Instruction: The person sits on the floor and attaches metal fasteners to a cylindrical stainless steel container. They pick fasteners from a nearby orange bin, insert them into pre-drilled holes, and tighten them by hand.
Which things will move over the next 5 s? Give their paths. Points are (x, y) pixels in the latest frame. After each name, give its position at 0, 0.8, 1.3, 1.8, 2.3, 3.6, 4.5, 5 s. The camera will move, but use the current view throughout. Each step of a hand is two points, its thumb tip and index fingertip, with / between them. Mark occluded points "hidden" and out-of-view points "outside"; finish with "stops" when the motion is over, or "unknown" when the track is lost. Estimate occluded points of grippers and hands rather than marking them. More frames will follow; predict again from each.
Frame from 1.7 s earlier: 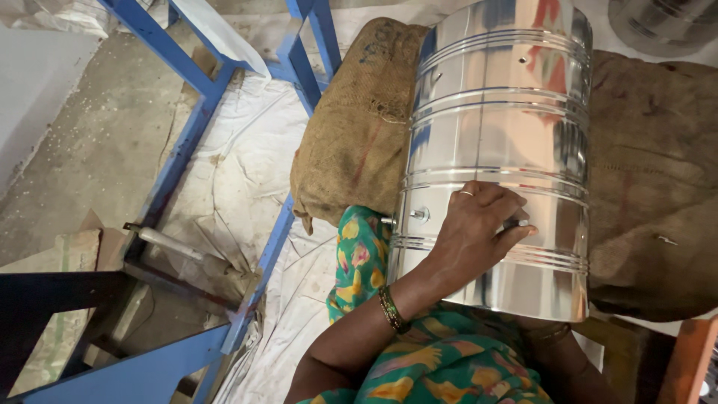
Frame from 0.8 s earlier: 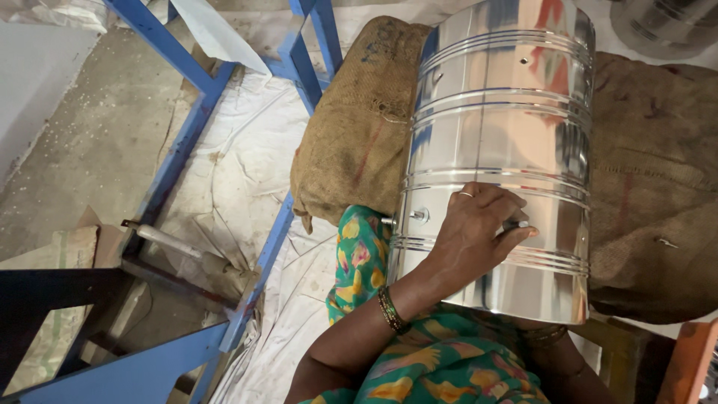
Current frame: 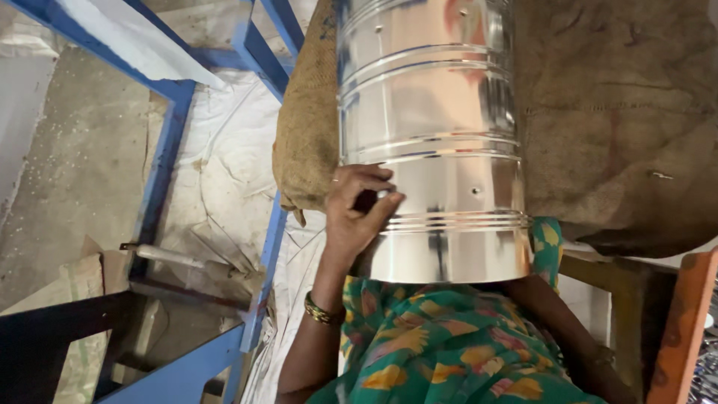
cylindrical stainless steel container: (430, 121) (466, 127) (469, 127) (498, 127) (501, 127) (492, 128) (498, 128) (501, 129)
metal fastener with washer: hidden hidden hidden hidden hidden hidden outside (707, 297)
left hand: (400, 195)/(386, 187) (404, 196)/(388, 181) (451, 227)/(451, 188) (463, 209)/(459, 195) (469, 207)/(462, 197) (462, 204)/(454, 195) (466, 208)/(459, 197) (470, 208)/(463, 197)
right hand: (490, 272)/(485, 264) (536, 267)/(557, 226) (531, 257)/(554, 223) (629, 294)/(627, 287) (715, 316)/(716, 304) outside outside (671, 320)/(686, 330)

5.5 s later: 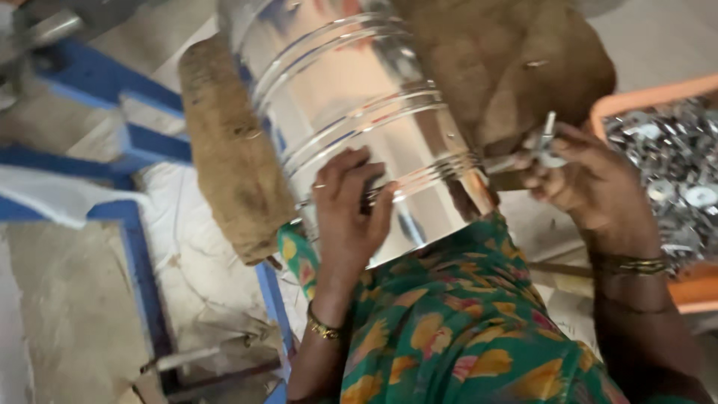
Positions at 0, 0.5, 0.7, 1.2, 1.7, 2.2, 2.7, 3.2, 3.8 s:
cylindrical stainless steel container: (357, 107) (320, 113) (314, 115) (308, 123) stops
metal fastener with washer: (546, 144) (371, 150) (364, 157) (366, 159) (363, 159) (347, 162) (342, 166) (345, 171) (355, 166)
left hand: (391, 187)/(378, 170) (382, 188)/(356, 164) (375, 183)/(343, 159) (347, 180)/(340, 168) (332, 175)/(332, 164) (333, 180)/(321, 165) (343, 181)/(316, 166) (344, 186)/(327, 175) (350, 185)/(338, 173)
right hand: (557, 140)/(537, 140) (384, 117)/(347, 130) (374, 131)/(338, 142) (382, 138)/(363, 139) (373, 152)/(359, 130) (375, 147)/(374, 138) (369, 152)/(368, 144) (365, 159)/(360, 153) (366, 156)/(361, 154)

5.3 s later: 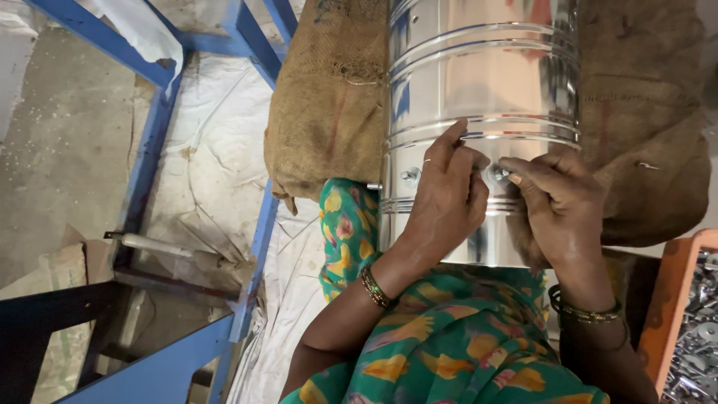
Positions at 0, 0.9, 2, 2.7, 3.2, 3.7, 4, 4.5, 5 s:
metal fastener with washer: (500, 173) (500, 174) (488, 169) (487, 173) (477, 176) stops
left hand: (476, 177)/(480, 161) (506, 189)/(503, 163) (495, 179)/(492, 164) (493, 182)/(491, 167) stops
right hand: (517, 176)/(509, 159) (467, 248)/(476, 213) unknown

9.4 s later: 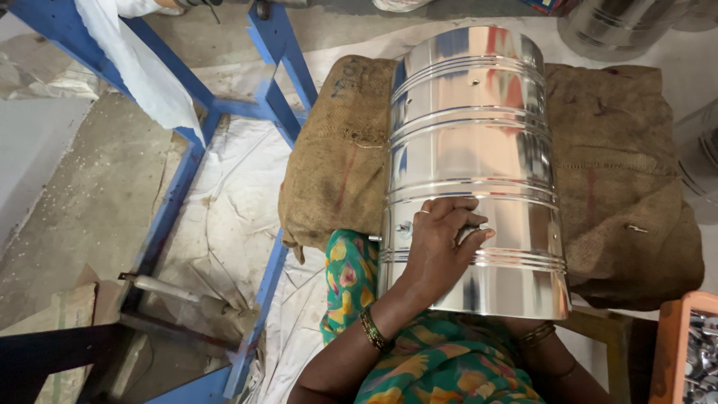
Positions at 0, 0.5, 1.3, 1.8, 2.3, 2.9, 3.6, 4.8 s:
right hand: (493, 276)/(494, 254) (502, 274)/(495, 253) (514, 261)/(493, 250) (510, 266)/(492, 253) (509, 268)/(492, 254) (501, 271)/(488, 256) (509, 261)/(498, 250) (516, 264)/(495, 254)

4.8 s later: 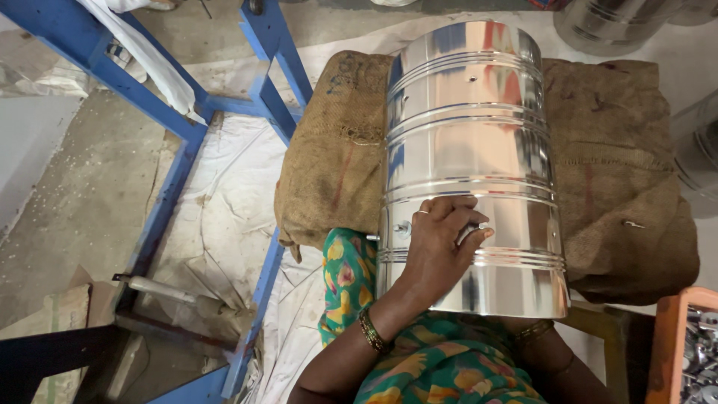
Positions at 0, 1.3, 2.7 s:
cylindrical stainless steel container: (469, 169) (468, 170) (453, 170)
metal fastener with washer: (468, 229) (462, 230) (385, 221)
left hand: (485, 233)/(481, 223) (479, 235)/(475, 224) (394, 223)/(390, 215)
right hand: (517, 262)/(496, 252) (514, 263)/(493, 253) (513, 304)/(526, 269)

